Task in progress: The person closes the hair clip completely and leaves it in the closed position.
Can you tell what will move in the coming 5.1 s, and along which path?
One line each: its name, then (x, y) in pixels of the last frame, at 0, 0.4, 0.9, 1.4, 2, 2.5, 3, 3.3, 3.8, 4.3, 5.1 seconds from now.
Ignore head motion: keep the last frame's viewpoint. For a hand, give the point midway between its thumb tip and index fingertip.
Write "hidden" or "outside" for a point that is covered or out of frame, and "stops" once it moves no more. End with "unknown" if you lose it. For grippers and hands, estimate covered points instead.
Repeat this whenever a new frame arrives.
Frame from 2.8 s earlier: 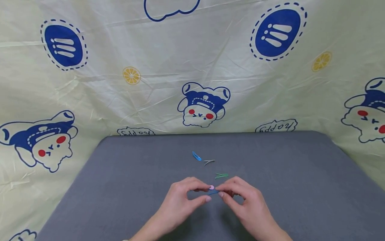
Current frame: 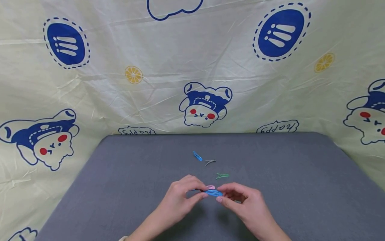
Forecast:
blue snap hair clip: (214, 193) (215, 191) (220, 184) (223, 182) (225, 183) (226, 185) stops
left hand: (216, 193) (216, 190) (221, 184) (223, 184) (225, 184) (226, 185) (228, 186) (228, 187) (222, 180) (211, 167) (209, 165)
right hand: (223, 192) (224, 191) (228, 186) (232, 183) (234, 183) (235, 184) (237, 185) (238, 186) (237, 180) (232, 170) (223, 161)

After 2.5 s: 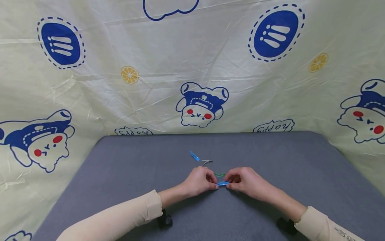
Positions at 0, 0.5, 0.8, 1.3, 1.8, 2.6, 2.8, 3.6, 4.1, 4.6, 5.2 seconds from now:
white snap hair clip: (207, 161) (207, 161) (207, 161) (207, 161) (207, 161) (207, 161) (208, 161) (209, 164) (209, 163) (208, 165) (209, 169)
left hand: (223, 185) (224, 186) (225, 186) (219, 180) (208, 167) (206, 164) (206, 164) (204, 166) (203, 165) (203, 167) (205, 171)
right hand: (232, 183) (234, 184) (235, 185) (234, 179) (228, 169) (220, 161) (218, 160) (218, 162) (220, 162) (218, 164) (220, 169)

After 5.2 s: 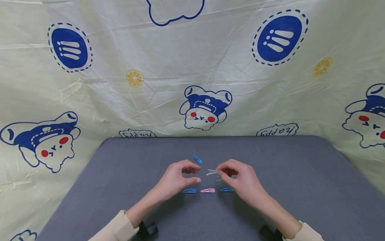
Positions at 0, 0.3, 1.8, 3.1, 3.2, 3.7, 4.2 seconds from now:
white snap hair clip: (212, 172) (213, 176) (212, 193) (209, 196) stops
left hand: (208, 174) (208, 176) (213, 193) (213, 197) stops
right hand: (223, 172) (225, 175) (224, 191) (219, 196) (220, 196) (220, 199) (222, 195)

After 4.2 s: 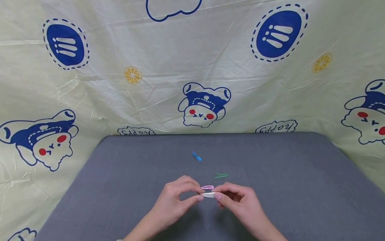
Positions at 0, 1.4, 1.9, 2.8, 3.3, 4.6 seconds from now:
white snap hair clip: (208, 195) (208, 194) (202, 193) (188, 201) stops
left hand: (211, 196) (207, 194) (201, 195) (189, 203) (190, 198) (189, 198)
right hand: (220, 192) (216, 194) (211, 192) (199, 202) stops

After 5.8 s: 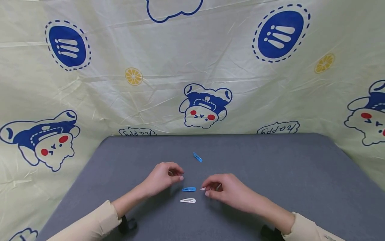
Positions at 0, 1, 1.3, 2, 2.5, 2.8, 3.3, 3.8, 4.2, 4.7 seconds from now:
green snap hair clip: (223, 177) (223, 177) (223, 177) (222, 177) (223, 177) (223, 175) (221, 173) (217, 167) (215, 170) (217, 174)
left hand: (190, 176) (203, 172) (211, 172) (219, 175) (219, 176) (219, 176) (216, 173) (211, 169) (209, 170) (209, 178)
right hand: (210, 190) (233, 174) (234, 174) (232, 176) (232, 175) (233, 173) (230, 171) (227, 166) (226, 169) (228, 174)

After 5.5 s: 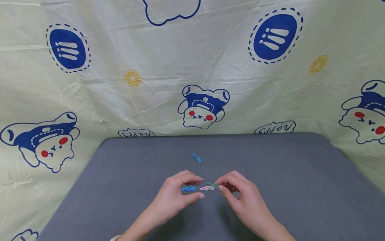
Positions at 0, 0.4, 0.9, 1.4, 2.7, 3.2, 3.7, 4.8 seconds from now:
green snap hair clip: (212, 186) (212, 186) (209, 189) (208, 188) (208, 193) stops
right hand: (223, 186) (223, 186) (220, 190) (219, 188) (219, 191) (219, 188) (219, 192) (219, 194)

